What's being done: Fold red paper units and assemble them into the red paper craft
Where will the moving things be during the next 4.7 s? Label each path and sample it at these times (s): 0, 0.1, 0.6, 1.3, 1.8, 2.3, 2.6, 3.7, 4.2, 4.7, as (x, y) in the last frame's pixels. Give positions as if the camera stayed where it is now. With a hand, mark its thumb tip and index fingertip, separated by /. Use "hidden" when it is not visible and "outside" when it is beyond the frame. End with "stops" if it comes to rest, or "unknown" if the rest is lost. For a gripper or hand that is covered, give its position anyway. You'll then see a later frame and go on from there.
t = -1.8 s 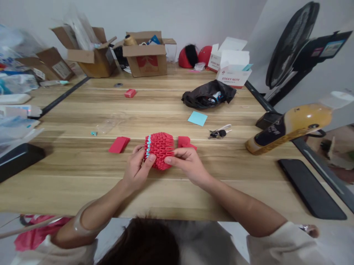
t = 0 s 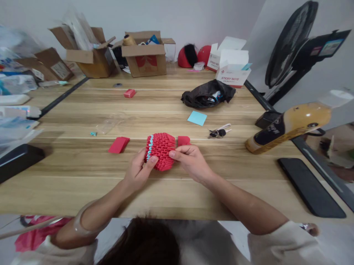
red modular origami bowl with blue stripe: (161, 151) (161, 152) (162, 149) (158, 147) (160, 148) (160, 148) (158, 146) (152, 151) (159, 152) (158, 144)
left hand: (155, 158)/(160, 153) (155, 159)/(161, 154) (155, 157)/(161, 151) (152, 155)/(158, 146) (153, 157)/(160, 146) (153, 158)/(159, 147) (148, 157)/(155, 146) unknown
right hand: (169, 154)/(169, 157) (169, 156)/(170, 158) (167, 160)/(171, 161) (174, 150)/(170, 152) (172, 152)/(171, 157) (172, 152)/(172, 157) (167, 165)/(166, 160) (173, 173)/(160, 174) (184, 149)/(175, 150) (178, 145)/(174, 137)

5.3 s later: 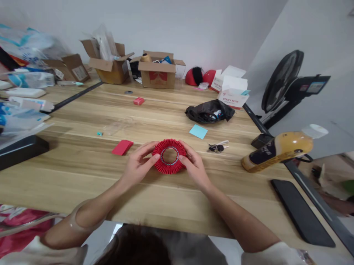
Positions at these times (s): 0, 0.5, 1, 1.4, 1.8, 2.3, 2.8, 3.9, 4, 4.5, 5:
red modular origami bowl with blue stripe: (170, 156) (165, 159) (164, 163) (164, 149) (164, 151) (163, 148) (157, 151) (154, 135) (155, 131) (152, 124) (152, 124)
strip of nested red folded units: hidden hidden hidden hidden hidden hidden hidden (191, 157) (192, 156) (185, 149) (168, 146)
thin stack of red paper slips: hidden hidden hidden hidden hidden hidden hidden (190, 164) (190, 164) (188, 157) (185, 149)
left hand: (158, 156)/(159, 144) (156, 161)/(158, 162) (156, 159)/(161, 155) (149, 143)/(149, 136) (164, 164)/(157, 138) (147, 143)/(150, 138) (159, 165)/(151, 135) (159, 146)/(157, 141) (157, 142)/(157, 136) (183, 139)/(184, 137) (168, 146)/(167, 147)
right hand: (179, 157)/(178, 141) (177, 163)/(173, 148) (174, 164)/(169, 149) (183, 149)/(180, 142) (180, 163)/(177, 144) (182, 156)/(180, 142) (184, 155)/(181, 155) (192, 165)/(189, 155) (193, 163)/(189, 156) (185, 157)/(186, 151) (176, 160)/(177, 155)

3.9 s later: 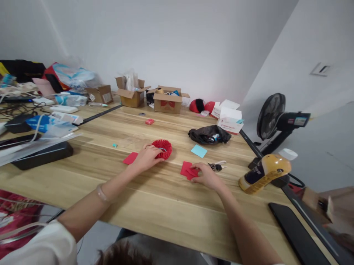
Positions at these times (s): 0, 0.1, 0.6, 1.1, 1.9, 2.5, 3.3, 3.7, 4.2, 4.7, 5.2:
red modular origami bowl with blue stripe: (161, 149) (162, 146) (160, 141) stops
small red paper sheet: (186, 169) (186, 169) (186, 169) (186, 169) (173, 163) (172, 158) (174, 163) (173, 166) (174, 167) stops
strip of nested red folded units: (192, 172) (193, 171) (187, 164) (172, 161) (157, 159) stops
thin stack of red paper slips: (190, 177) (190, 177) (189, 170) (187, 163) (185, 170) (186, 168) stops
left hand: (164, 159)/(163, 155) (163, 156)/(164, 151) (186, 154)/(187, 153) (173, 159)/(171, 160) (172, 174)/(170, 176) (169, 163)/(171, 166) (173, 168)/(172, 166) (170, 168)/(168, 170) (172, 168)/(175, 167) (175, 172)/(173, 170) (175, 173)/(173, 172)
right hand: (193, 180)/(190, 170) (193, 178)/(190, 171) (187, 171)/(187, 166) (179, 172)/(179, 168) (182, 175)/(182, 164) (180, 172)/(181, 162) (178, 168)/(174, 170) (177, 174)/(172, 171) (175, 174)/(174, 172) (175, 173)/(174, 172) (176, 171)/(174, 175)

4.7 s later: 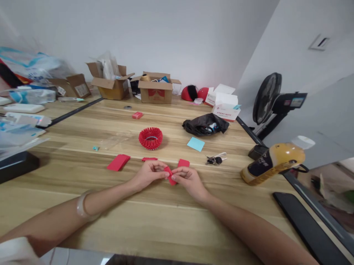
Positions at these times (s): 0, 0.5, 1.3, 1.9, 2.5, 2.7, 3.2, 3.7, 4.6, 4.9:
left hand: (171, 176)/(169, 173) (171, 177)/(170, 175) (171, 174)/(171, 173) (171, 175)/(172, 173) (171, 175)/(172, 171) (171, 175)/(172, 171) (170, 175)/(171, 171) (170, 174)/(172, 171) (170, 170)/(168, 171) (167, 170)/(165, 171)
right hand: (171, 177)/(171, 174) (172, 175)/(171, 178) (172, 173)/(172, 177) (173, 171)/(172, 175) (174, 172)/(174, 174) (175, 171)/(174, 173) (174, 171)/(174, 173) (175, 170)/(174, 175) (170, 176)/(170, 182) (172, 177)/(172, 182)

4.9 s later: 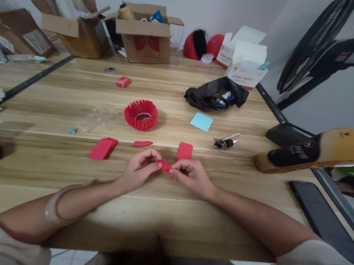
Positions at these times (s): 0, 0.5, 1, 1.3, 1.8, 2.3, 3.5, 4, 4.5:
left hand: (162, 163)/(160, 165) (163, 170)/(164, 173) (167, 173)/(167, 174) (165, 173)/(167, 168) (167, 174)/(169, 175) (168, 175)/(171, 175) (167, 172)/(172, 173) (166, 171)/(172, 173) (166, 166)/(170, 175)
right hand: (169, 171)/(169, 177) (171, 173)/(173, 177) (168, 177)/(166, 173) (171, 174)/(172, 171) (172, 172)/(175, 172) (171, 175)/(172, 174) (171, 176)/(173, 173) (172, 172)/(173, 171) (174, 169)/(172, 168)

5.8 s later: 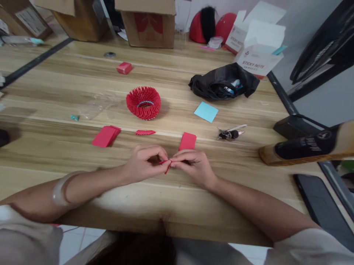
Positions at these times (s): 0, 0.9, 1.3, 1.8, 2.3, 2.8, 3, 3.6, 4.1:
small red paper sheet: (168, 165) (168, 164) (170, 160) (171, 157) (171, 158) (172, 158) (172, 159) (172, 156) (172, 154)
left hand: (171, 163)/(167, 165) (171, 161)/(170, 164) (166, 161)/(173, 161) (168, 160)/(170, 162) (167, 161)/(171, 163) (168, 162)/(169, 164) (168, 161)/(169, 165) (169, 158)/(169, 163) (169, 157)/(167, 158)
right hand: (170, 166)/(167, 165) (171, 165)/(171, 164) (174, 163)/(173, 161) (175, 160)/(174, 160) (176, 160)/(175, 161) (177, 160)/(176, 161) (177, 160)/(176, 162) (176, 158)/(175, 159) (178, 155)/(177, 155)

